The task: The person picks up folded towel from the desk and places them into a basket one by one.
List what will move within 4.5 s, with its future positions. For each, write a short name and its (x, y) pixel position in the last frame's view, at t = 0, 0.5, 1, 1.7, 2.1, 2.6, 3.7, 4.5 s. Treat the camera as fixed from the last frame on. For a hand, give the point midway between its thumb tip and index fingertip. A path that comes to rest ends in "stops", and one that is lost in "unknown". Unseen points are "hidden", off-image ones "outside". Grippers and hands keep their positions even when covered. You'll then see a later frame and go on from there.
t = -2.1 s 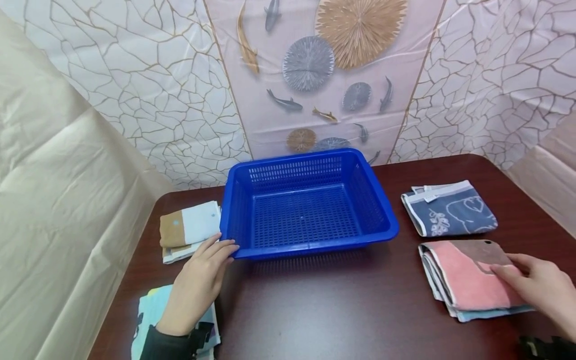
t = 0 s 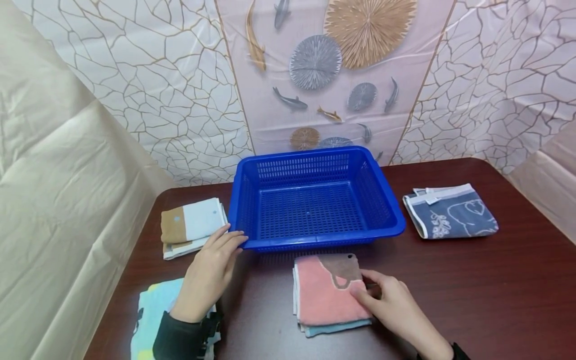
left hand: (250, 242) (270, 255) (270, 264) (297, 273) (316, 280) (324, 277) (320, 274) (319, 263)
right hand: (357, 278) (367, 261) (383, 254) (362, 269) (350, 276) (350, 272) (349, 275) (354, 262)

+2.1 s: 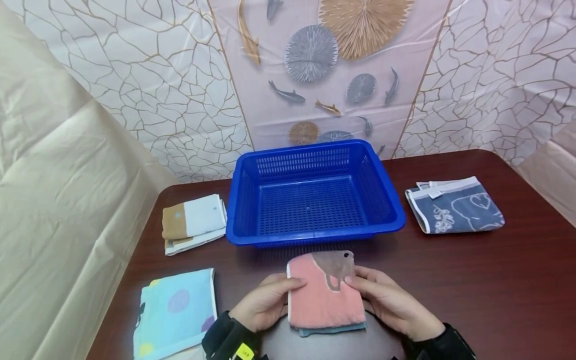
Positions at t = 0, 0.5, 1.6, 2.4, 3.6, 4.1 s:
pink and brown folded towel: (326, 291) (329, 291) (328, 290) (331, 282) (331, 224) (330, 195)
left hand: (314, 276) (322, 274) (318, 270) (314, 260) (309, 202) (310, 178)
right hand: (349, 272) (349, 268) (346, 272) (350, 259) (355, 200) (351, 175)

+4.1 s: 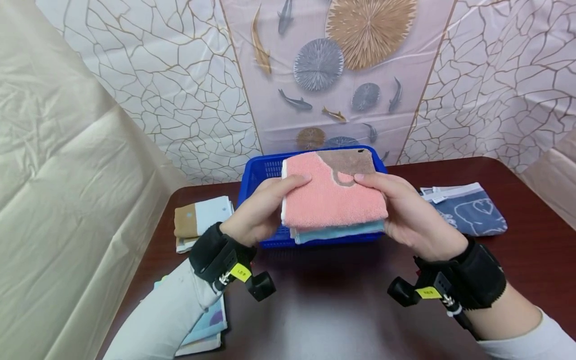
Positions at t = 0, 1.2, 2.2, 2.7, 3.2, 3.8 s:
pink and brown folded towel: (334, 194) (321, 169) (315, 176) (315, 193) (313, 199) (314, 199)
left hand: (316, 179) (312, 158) (311, 168) (308, 186) (301, 188) (300, 158)
right hand: (354, 176) (339, 155) (329, 165) (332, 183) (337, 185) (349, 160)

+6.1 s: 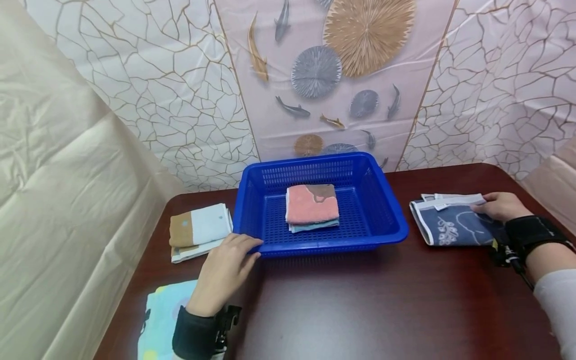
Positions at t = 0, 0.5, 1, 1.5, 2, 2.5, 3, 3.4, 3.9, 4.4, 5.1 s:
dark blue patterned folded towel: hidden hidden hidden (466, 270) (438, 291) (399, 303) (366, 305) (338, 305) stops
left hand: (267, 246) (268, 246) (267, 246) (267, 246) (266, 246) (266, 245) (267, 246) (267, 246) (266, 263) (276, 289) (309, 290)

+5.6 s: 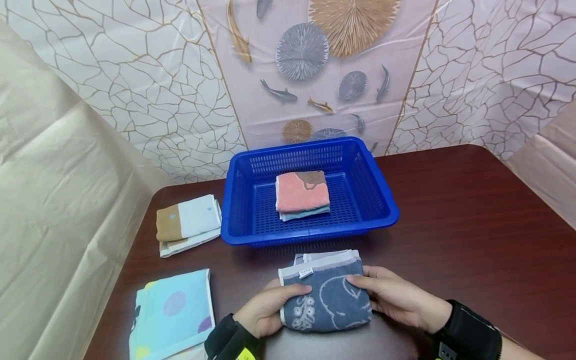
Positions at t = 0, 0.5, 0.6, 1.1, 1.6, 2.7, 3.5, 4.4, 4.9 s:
dark blue patterned folded towel: (325, 293) (326, 290) (327, 290) (327, 290) (331, 298) (335, 272) (321, 217) (303, 164) (303, 164)
left hand: (320, 281) (319, 278) (319, 278) (317, 278) (314, 283) (308, 250) (296, 204) (288, 158) (289, 160)
right hand: (347, 276) (344, 274) (343, 276) (343, 277) (350, 284) (360, 252) (345, 203) (325, 155) (326, 156)

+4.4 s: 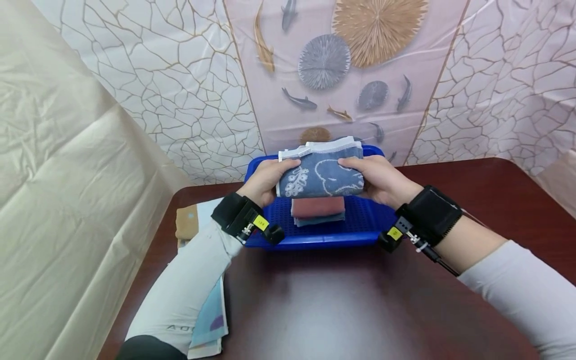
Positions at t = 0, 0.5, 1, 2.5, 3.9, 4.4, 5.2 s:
dark blue patterned folded towel: (320, 170) (320, 170) (315, 181) (314, 190) stops
left hand: (306, 164) (306, 165) (301, 173) (267, 153) (167, 268) (177, 282) (182, 282)
right hand: (343, 163) (343, 163) (341, 169) (372, 152) (403, 221) (398, 225) (399, 226)

